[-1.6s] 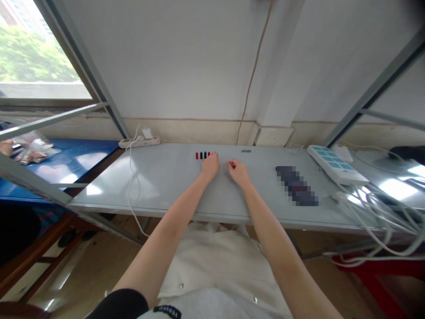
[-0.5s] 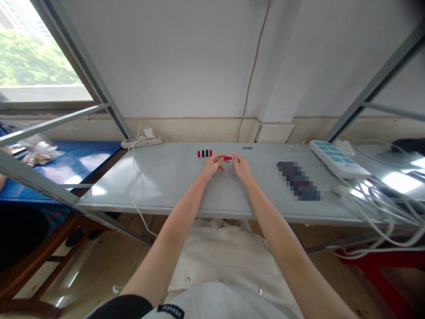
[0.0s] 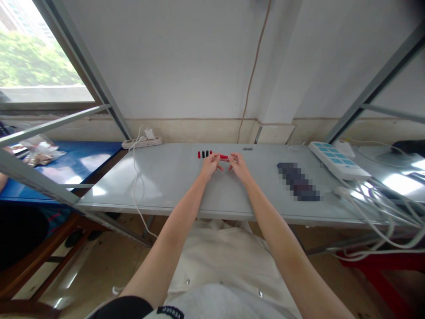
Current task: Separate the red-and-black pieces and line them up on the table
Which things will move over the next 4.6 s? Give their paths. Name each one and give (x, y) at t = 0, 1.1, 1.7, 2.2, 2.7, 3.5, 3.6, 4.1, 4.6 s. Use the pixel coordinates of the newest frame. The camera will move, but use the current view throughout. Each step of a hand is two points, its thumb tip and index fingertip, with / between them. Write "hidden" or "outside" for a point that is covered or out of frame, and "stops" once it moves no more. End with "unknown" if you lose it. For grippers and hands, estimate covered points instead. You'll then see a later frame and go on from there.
small red tube: (224, 157) (225, 162) (234, 152) stops
small red tube: (211, 152) (211, 152) (211, 152) (211, 152) (211, 152) (218, 156) (219, 156) (227, 156) (230, 156)
left hand: (222, 155)/(224, 156) (226, 156)/(224, 161) (224, 165)/(225, 166) (225, 166)/(225, 168) (221, 165)/(222, 159) (214, 158)/(214, 154) (216, 156)/(217, 154) (224, 156)/(223, 156) (228, 157)/(226, 156)
right hand: (229, 156)/(229, 157) (224, 164)/(224, 165) (234, 155)/(235, 156) (235, 156)/(235, 156) (237, 158)/(237, 158) (231, 159)/(230, 161) (230, 157)/(230, 162) (237, 151)/(234, 163) (237, 152)/(235, 163)

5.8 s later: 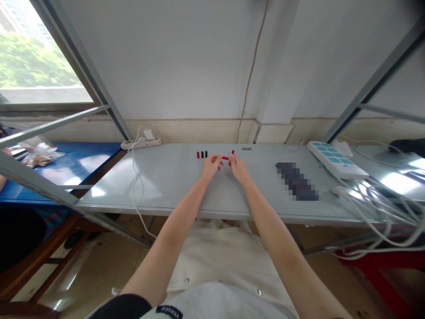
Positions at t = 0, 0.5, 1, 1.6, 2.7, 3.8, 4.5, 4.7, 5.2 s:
small red tube: (225, 158) (220, 155) (216, 154) (223, 159) (221, 164) (231, 155) stops
left hand: (223, 154)/(223, 160) (215, 151)/(218, 157) (216, 151)/(216, 157) (224, 155)/(222, 160) (221, 158)/(219, 160) (221, 163)/(222, 165) (221, 163)/(222, 165) (221, 163)/(222, 165) (217, 164)/(218, 162)
right hand: (231, 154)/(229, 165) (231, 154)/(229, 163) (232, 153)/(229, 161) (224, 158)/(225, 160) (219, 166)/(220, 167) (232, 158)/(233, 159) (239, 160)/(238, 159) (237, 159)/(238, 160) (235, 158)/(236, 159)

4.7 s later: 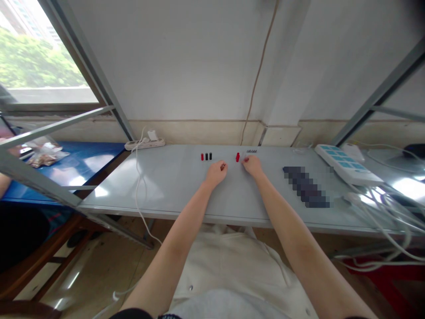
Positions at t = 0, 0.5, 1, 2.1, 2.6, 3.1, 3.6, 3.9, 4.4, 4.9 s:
small black tube: (211, 156) (211, 156) hidden (231, 161) (232, 161) (230, 161) (225, 161) (225, 161) (226, 157) (224, 156)
left hand: (226, 166)/(227, 168) (222, 167)/(223, 164) (215, 162)/(209, 148) (227, 159)/(226, 159) (229, 160)/(228, 159) (227, 158)/(227, 165) (221, 155)/(222, 166) (222, 155)/(221, 166) (228, 159)/(227, 158) (226, 157)/(224, 159)
right hand: (242, 162)/(243, 162) (240, 161)/(241, 162) (243, 164)/(247, 162) (235, 159)/(235, 167) (237, 158)/(237, 168) (236, 159)/(237, 168) (231, 162)/(231, 162) (229, 166)/(228, 163) (230, 165)/(228, 162) (229, 168)/(227, 167)

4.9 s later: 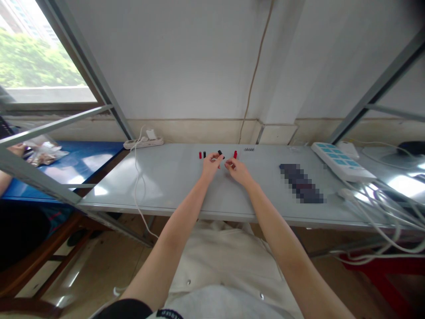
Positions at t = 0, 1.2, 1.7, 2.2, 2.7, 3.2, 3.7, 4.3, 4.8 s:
small black tube: (220, 153) (235, 157) stops
small black tube: (205, 154) (205, 154) (205, 154) (205, 154) (205, 154) (205, 154) (211, 156) (220, 158) (224, 160)
left hand: (223, 155)/(221, 156) (236, 160)/(235, 160) (237, 161)/(234, 160) (237, 162)/(234, 160) (233, 160)/(232, 159) (210, 163)/(205, 148) (206, 157)/(208, 153) (217, 159)/(218, 156) (220, 161)/(222, 158)
right hand: (226, 165)/(225, 165) (240, 161)/(241, 162) (239, 161)/(240, 162) (239, 162)/(240, 163) (239, 162)/(240, 162) (241, 160)/(241, 162) (234, 160)/(234, 162) (229, 160)/(228, 165) (230, 159)/(229, 165)

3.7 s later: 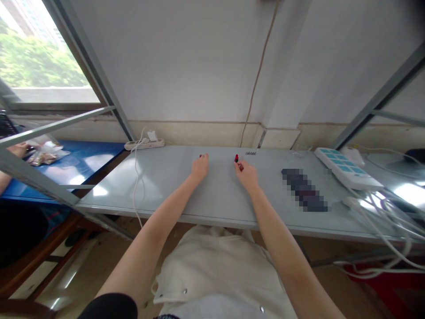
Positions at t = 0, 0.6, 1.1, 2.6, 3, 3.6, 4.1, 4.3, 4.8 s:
small black tube: (212, 160) (221, 162) (224, 164) (220, 163) (218, 162) (221, 164) (235, 164) stops
left hand: (207, 160)/(208, 156) (217, 163)/(219, 160) (221, 165)/(223, 162) (220, 163)/(220, 163) (221, 164)/(220, 165) (223, 167)/(221, 167) (236, 168)/(235, 167) stops
right hand: (235, 164)/(235, 166) (229, 165)/(229, 169) (230, 163)/(230, 170) (225, 169)/(223, 166) (225, 170)/(223, 167) (240, 174)/(239, 172) (244, 170)/(244, 169) stops

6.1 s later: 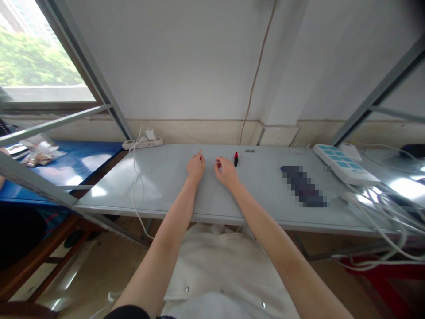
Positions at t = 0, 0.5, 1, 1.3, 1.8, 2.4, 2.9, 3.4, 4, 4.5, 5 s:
small red tube: (201, 156) (212, 155) (220, 157) (221, 158) (216, 156) (217, 156) (214, 155) (228, 165) (236, 166) stops
left hand: (203, 157)/(201, 151) (208, 155)/(209, 153) (217, 158)/(218, 156) (217, 158)/(217, 156) (212, 154)/(213, 153) (217, 157)/(217, 157) (216, 155)/(215, 158) (232, 167)/(230, 166) (238, 169)/(236, 169) (237, 170)/(237, 164) (235, 168)/(236, 168)
right hand: (216, 165)/(214, 163) (218, 164)/(217, 162) (227, 157)/(225, 163) (227, 157)/(226, 165) (223, 160)/(223, 157) (222, 160)/(221, 159) (218, 164)/(217, 164) (238, 167)/(239, 167) (243, 170)/(244, 169) (242, 171)/(243, 171) (247, 171)/(247, 170)

